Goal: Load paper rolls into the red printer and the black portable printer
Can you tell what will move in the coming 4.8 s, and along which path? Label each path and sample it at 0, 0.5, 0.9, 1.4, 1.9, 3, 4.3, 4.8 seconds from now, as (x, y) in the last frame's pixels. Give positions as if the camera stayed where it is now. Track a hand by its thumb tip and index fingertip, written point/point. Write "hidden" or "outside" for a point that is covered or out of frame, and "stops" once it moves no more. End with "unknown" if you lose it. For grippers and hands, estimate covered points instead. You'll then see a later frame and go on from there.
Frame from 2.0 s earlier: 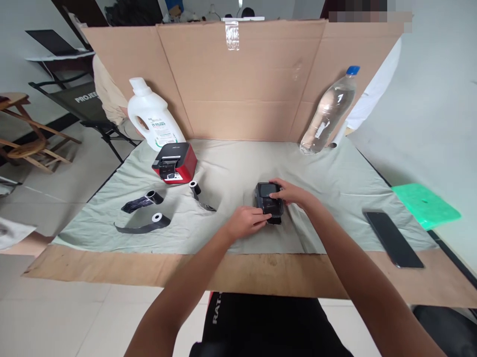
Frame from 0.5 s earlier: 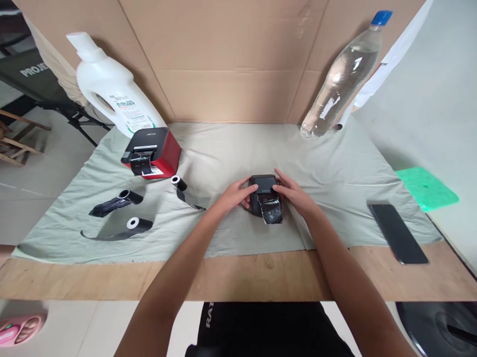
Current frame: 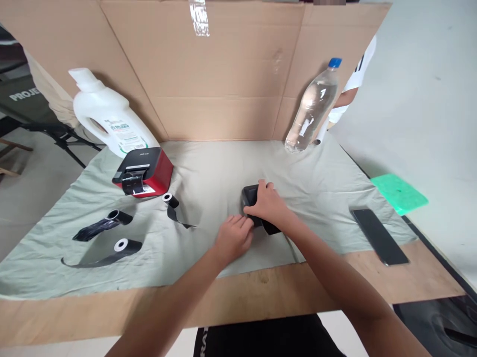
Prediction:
black portable printer: (255, 203) (314, 179) stops
red printer with black lid: (144, 173) (144, 173) (144, 173) (144, 173) (145, 170) (254, 188) (252, 186) (256, 195)
left hand: (250, 230)/(253, 229) (269, 255)/(277, 236) (270, 256)/(277, 235) (247, 249)/(254, 243) (123, 168)/(128, 165) (236, 201)/(239, 192) (237, 207)/(240, 195) (237, 206)/(241, 194)
right hand: (247, 207)/(257, 181) (305, 176)/(318, 162) (302, 175)/(317, 162) (202, 175)/(199, 159) (144, 185)/(146, 159) (254, 207)/(271, 175) (254, 186)/(252, 186) (223, 156)/(220, 156)

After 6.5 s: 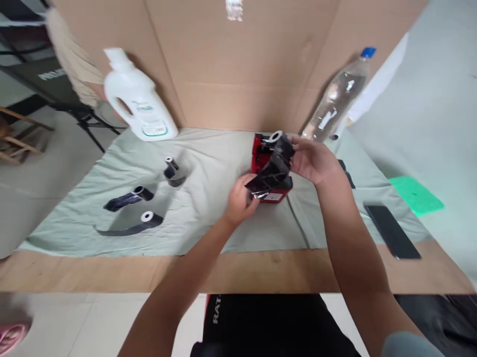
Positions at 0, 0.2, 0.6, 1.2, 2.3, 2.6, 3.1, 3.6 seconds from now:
black paper roll with white end: (279, 147) (270, 162) (265, 165) (267, 165) (270, 174) hidden hidden hidden
left hand: (258, 194)/(256, 177) (265, 197)/(257, 176) (258, 194)/(265, 190) (262, 192)/(264, 186) (269, 198)/(277, 197) (266, 200)/(275, 200) (259, 181)/(259, 176) (257, 173)/(252, 166)
right hand: (284, 149)/(286, 144) (278, 162)/(280, 154) (272, 169)/(268, 161) (277, 167)/(272, 167) (285, 147)/(281, 148) (284, 167)/(283, 161) (283, 171)/(284, 155) (283, 172)/(284, 157)

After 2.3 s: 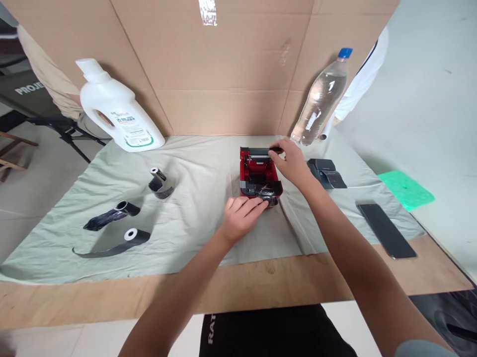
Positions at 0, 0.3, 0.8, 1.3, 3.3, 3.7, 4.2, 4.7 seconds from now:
red printer with black lid: (259, 177) (260, 180) (260, 180) (260, 181) (135, 157) (139, 157) stops
black paper roll with white end: (158, 177) (158, 177) (158, 177) (158, 177) (158, 177) (156, 180) (162, 180) (193, 197)
left hand: (258, 206)/(267, 204) (256, 208)/(265, 207) (247, 188)/(247, 184) (246, 180)/(241, 172) (116, 159)/(121, 155) (119, 157)/(123, 156) (118, 158)/(124, 154) (162, 191)/(166, 180)
right hand: (272, 152)/(268, 153) (273, 172)/(271, 166) (272, 176)/(272, 159) (272, 177)/(272, 161) (138, 166)/(147, 150) (147, 181)/(155, 176) (155, 179)/(154, 178) (190, 198)/(187, 192)

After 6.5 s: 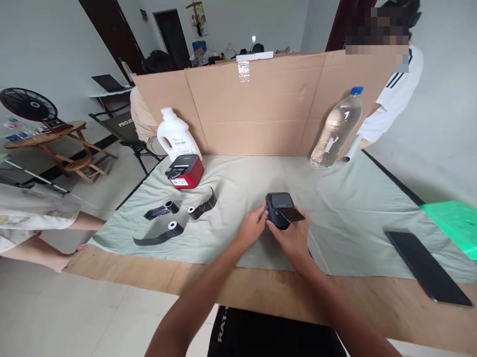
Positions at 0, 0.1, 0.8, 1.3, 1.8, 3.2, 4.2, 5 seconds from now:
black paper roll with white end: (175, 227) (175, 227) (175, 227) (175, 227) (175, 227) hidden (266, 206) (277, 205)
black paper roll with white end: hidden hidden hidden hidden (277, 206) (188, 223) stops
left hand: (268, 212)/(272, 202) (266, 213)/(270, 204) (258, 226)/(267, 211) (261, 214)/(267, 202) (270, 201)/(274, 200) (194, 219)/(188, 221) (265, 205)/(260, 197) (281, 228)/(272, 210)
right hand: (269, 220)/(282, 210) (267, 222)/(285, 210) (266, 228)/(288, 211) (266, 227)/(286, 212) (267, 227)/(286, 213) (268, 226)/(290, 210) (269, 208)/(263, 207) (282, 204)/(275, 203)

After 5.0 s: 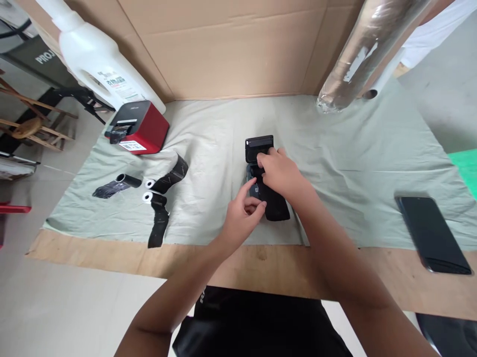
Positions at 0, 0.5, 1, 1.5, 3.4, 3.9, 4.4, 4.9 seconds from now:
black portable printer: (264, 178) (265, 183) (265, 186) (265, 175) (356, 150) stops
red printer with black lid: (139, 128) (139, 128) (139, 128) (139, 128) (167, 98) (269, 161) (264, 164) (263, 164)
left hand: (265, 203)/(256, 179) (260, 211)/(265, 188) (263, 213)/(271, 202) (278, 230)/(292, 219) unknown
right hand: (271, 171)/(262, 168) (272, 156)/(264, 156) (263, 178)/(265, 168) (254, 182)/(268, 153) (166, 127)/(177, 93) (262, 188)/(281, 158) (259, 190)/(283, 154) (272, 186)/(302, 147)

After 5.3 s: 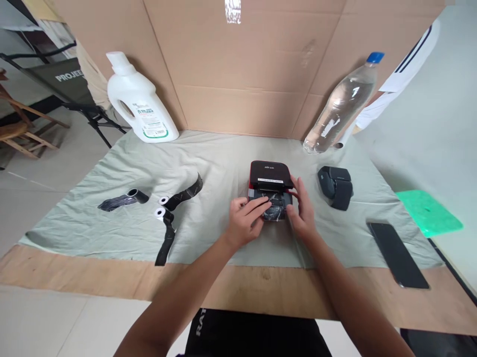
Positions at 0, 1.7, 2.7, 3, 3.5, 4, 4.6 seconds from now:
black paper roll with white end: (168, 202) (168, 202) (163, 188) (223, 165) (273, 176) (272, 178) (268, 182)
left hand: (257, 212)/(268, 202) (252, 199)/(248, 182) (251, 203)/(246, 184) (245, 196)/(242, 186) (259, 214)/(276, 211) (261, 211)/(272, 208) (261, 209)/(271, 207)
right hand: (286, 205)/(299, 177) (151, 179)/(144, 178) (164, 194)/(158, 194) (227, 167)/(232, 160) (279, 178)/(275, 173) (277, 176)/(271, 171) (274, 181)/(266, 177)

